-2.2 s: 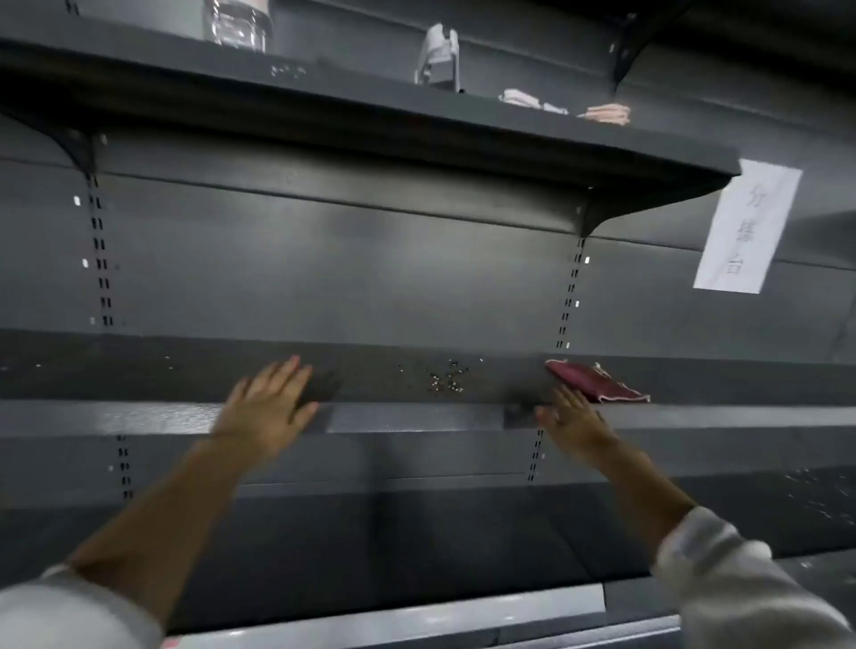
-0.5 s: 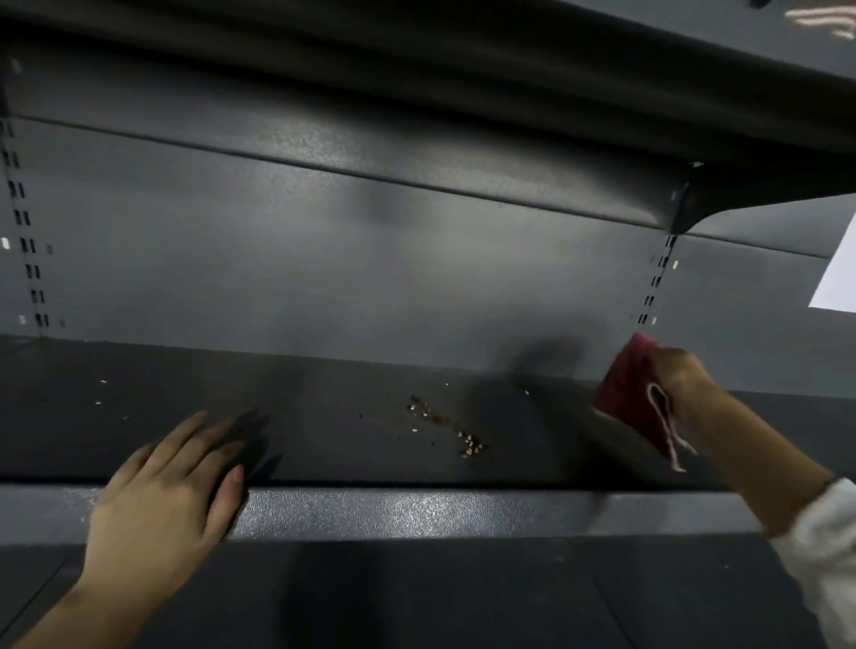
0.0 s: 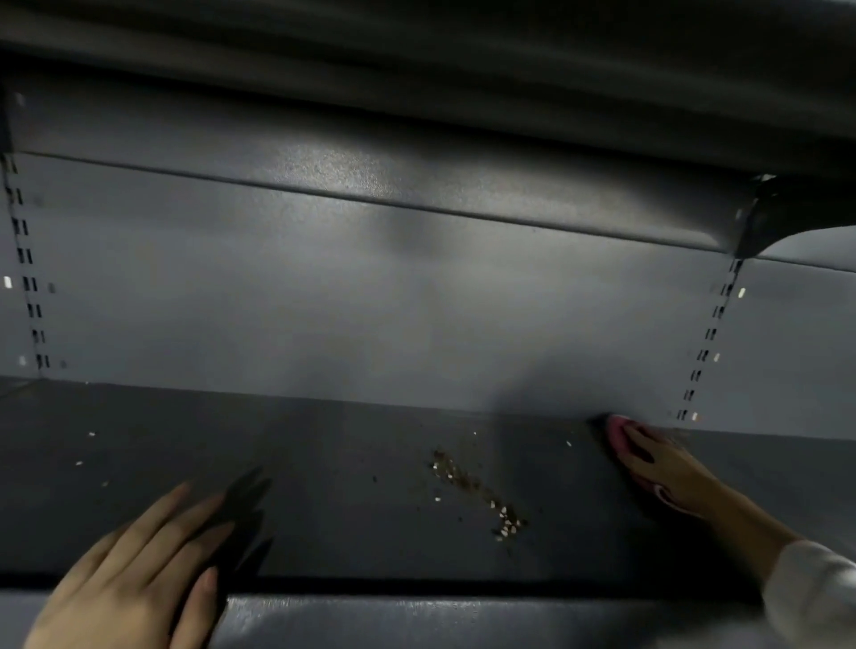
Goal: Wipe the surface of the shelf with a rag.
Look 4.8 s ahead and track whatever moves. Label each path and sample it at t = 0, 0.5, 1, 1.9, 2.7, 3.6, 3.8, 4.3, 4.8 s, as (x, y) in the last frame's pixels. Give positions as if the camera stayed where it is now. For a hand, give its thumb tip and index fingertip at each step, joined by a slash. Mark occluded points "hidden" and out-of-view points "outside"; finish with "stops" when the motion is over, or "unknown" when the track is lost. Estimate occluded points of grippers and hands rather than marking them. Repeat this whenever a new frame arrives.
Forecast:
pink rag with white trim: (590, 456) (472, 456) (655, 503) (499, 449) (332, 442) (339, 403) (481, 421) (283, 479) (402, 424)

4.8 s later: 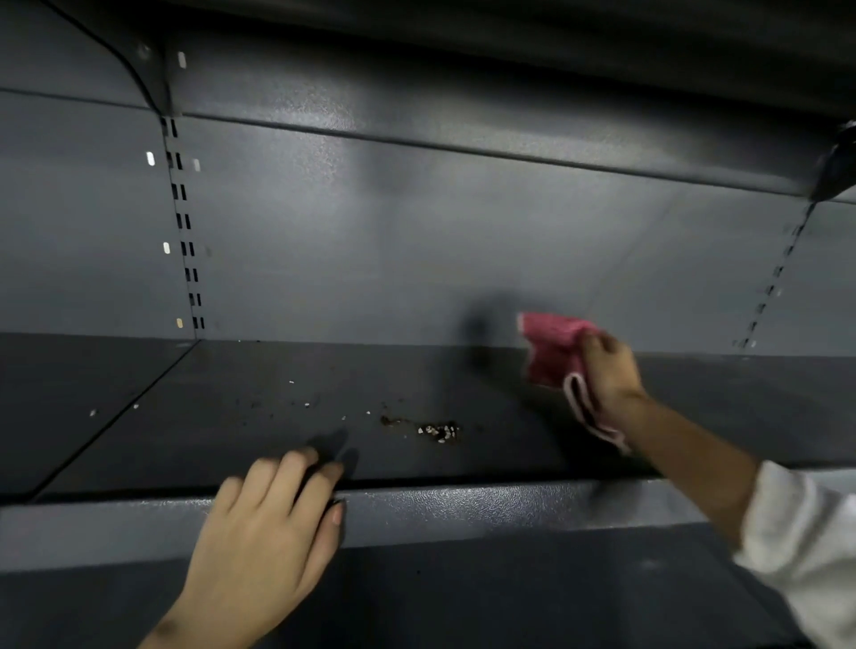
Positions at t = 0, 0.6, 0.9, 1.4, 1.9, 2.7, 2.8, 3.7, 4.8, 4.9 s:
pink rag with white trim: (562, 359) (451, 372) (451, 364) (577, 397) (438, 374) (345, 385) (344, 384) (399, 393) (264, 402) (238, 403)
left hand: (345, 484)/(335, 462) (349, 478)/(337, 454) (348, 482)/(330, 452) (248, 490)/(247, 467) (186, 488)/(202, 483) (181, 480)/(180, 463) (174, 478)/(177, 464) (172, 491)/(186, 476) (141, 507)/(154, 495) (137, 508)/(155, 494)
right hand: (571, 334)/(555, 343) (440, 351)/(424, 347) (464, 329)/(444, 332) (570, 388)/(544, 378) (457, 347)/(442, 352) (350, 354)/(330, 377) (359, 344)/(340, 372) (394, 362)/(387, 373) (272, 392)/(277, 396) (262, 382)/(253, 406)

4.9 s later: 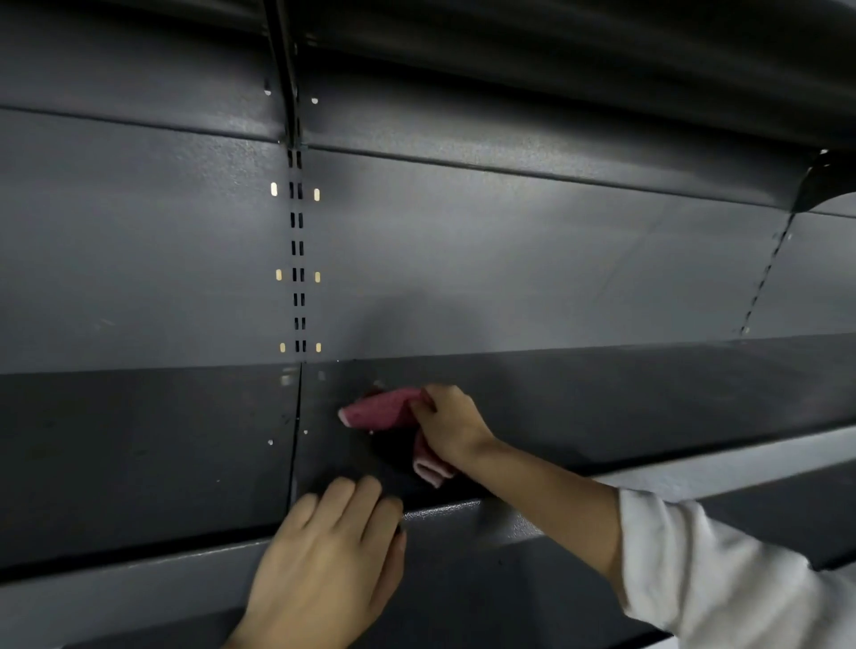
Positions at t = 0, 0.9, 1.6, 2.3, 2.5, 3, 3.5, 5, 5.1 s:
pink rag with white trim: (399, 419) (404, 405) (468, 360) (466, 356) (427, 360) (348, 413) (490, 407) hidden hidden
left hand: (397, 520)/(385, 508) (359, 524)/(347, 512) (376, 486)/(362, 489) (374, 494)/(353, 512) unknown
right hand: (418, 397)/(414, 421) (417, 397)/(393, 394) (461, 362)/(442, 354) (474, 334)/(464, 346) (433, 358)/(431, 366) (347, 381)/(342, 403) (496, 401)/(452, 400) unknown

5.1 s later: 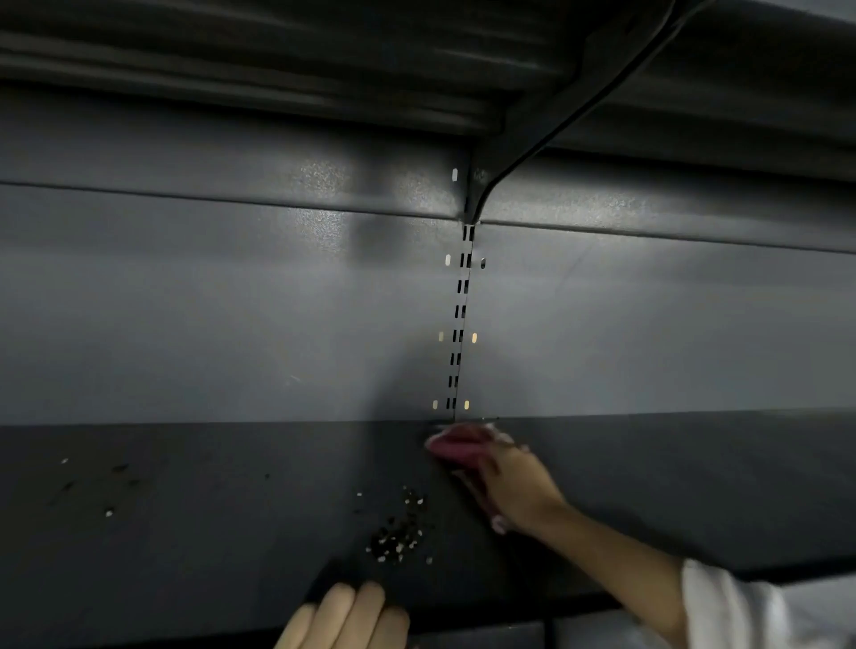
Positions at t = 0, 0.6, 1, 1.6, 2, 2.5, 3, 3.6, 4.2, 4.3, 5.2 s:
pink rag with white trim: hidden hidden hidden (565, 454) (394, 500) (403, 470) (362, 506) (486, 445) (281, 461) (250, 482) (157, 501)

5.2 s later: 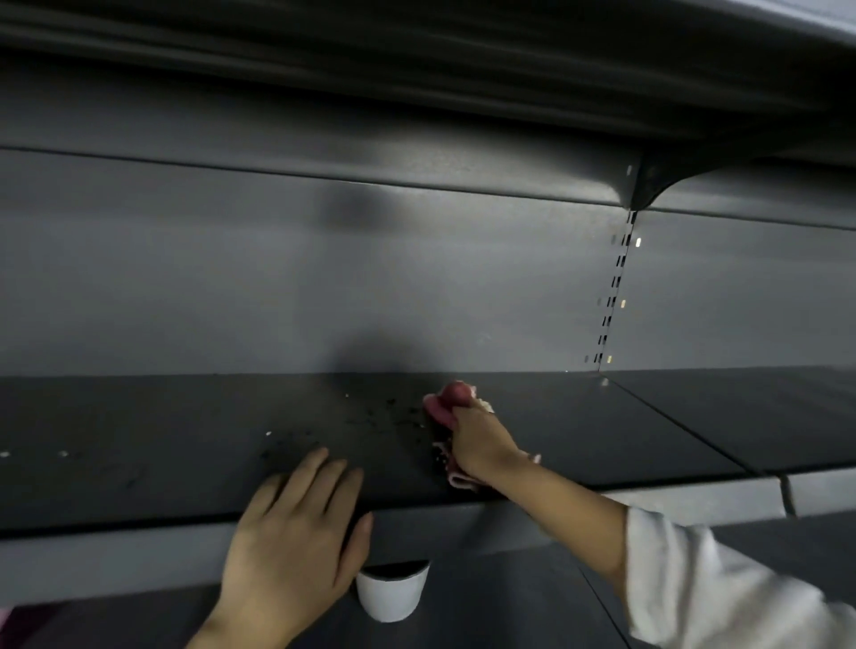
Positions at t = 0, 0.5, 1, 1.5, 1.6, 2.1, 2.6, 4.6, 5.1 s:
pink rag with white trim: (452, 418) (572, 399) (399, 415) (553, 414) (539, 422) (331, 422) (416, 396) (308, 432) (195, 413)
left hand: (371, 493)/(353, 483) (301, 483)/(292, 483) (302, 484)/(301, 479) (222, 479)/(230, 475) (186, 478)/(202, 474) (99, 496)/(138, 492) (104, 490)/(143, 501) unknown
right hand: (453, 420)/(430, 401) (555, 374)/(552, 391) (397, 404)/(379, 406) (552, 404)/(531, 404) (518, 409)/(502, 404) (346, 397)/(326, 388) (413, 382)/(403, 377) (301, 421)/(290, 396) (207, 391)/(180, 374)

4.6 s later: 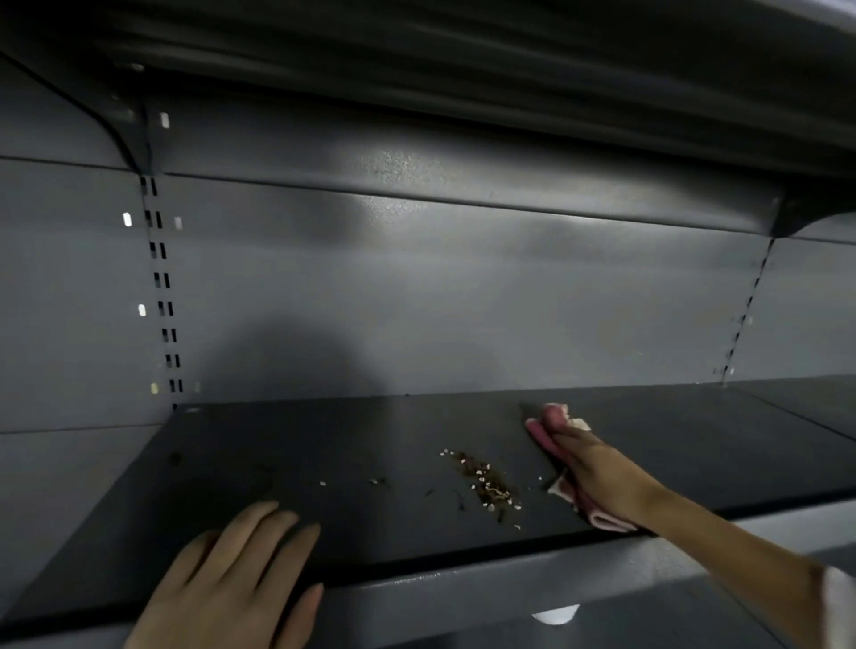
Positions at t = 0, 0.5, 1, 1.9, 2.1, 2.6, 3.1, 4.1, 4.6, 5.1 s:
pink rag with white trim: (564, 452) (456, 437) (423, 416) (491, 458) (412, 466) (478, 481) (378, 479) (386, 420) (320, 481) (232, 435)
right hand: (557, 442)/(528, 418) (465, 416)/(431, 400) (437, 409)/(401, 403) (492, 465)/(471, 427) (420, 465)/(397, 440) (467, 459)/(484, 451) (374, 435)/(390, 434) (382, 404)/(368, 390) (318, 453)/(269, 465) (223, 412)/(190, 404)

